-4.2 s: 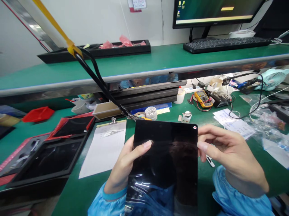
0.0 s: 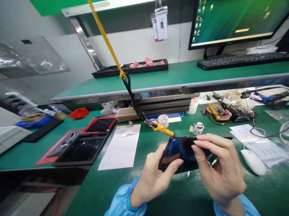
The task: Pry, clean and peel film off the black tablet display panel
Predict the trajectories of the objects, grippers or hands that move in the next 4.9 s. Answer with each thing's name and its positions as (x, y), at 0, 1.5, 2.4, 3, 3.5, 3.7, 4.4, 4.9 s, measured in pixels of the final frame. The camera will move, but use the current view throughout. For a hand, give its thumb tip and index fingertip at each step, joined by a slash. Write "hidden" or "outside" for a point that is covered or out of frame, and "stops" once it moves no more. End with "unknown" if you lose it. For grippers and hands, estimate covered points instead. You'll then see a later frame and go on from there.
black tablet display panel: (192, 154) (192, 154) (192, 154) (194, 158) (197, 165) (195, 162) (194, 162) (192, 162)
left hand: (182, 158)/(181, 148) (183, 162)/(187, 147) (184, 158)/(184, 144) (186, 161)/(187, 147) (185, 160)/(187, 145) (182, 157)/(185, 144) (171, 139)/(173, 151) (174, 143)/(171, 150)
right hand: (196, 142)/(193, 143) (197, 142)/(195, 147) (198, 142)/(198, 147) (197, 140)/(199, 146) (189, 140)/(188, 140) (185, 142)/(185, 137) (184, 148)/(185, 140) (183, 152)/(185, 141)

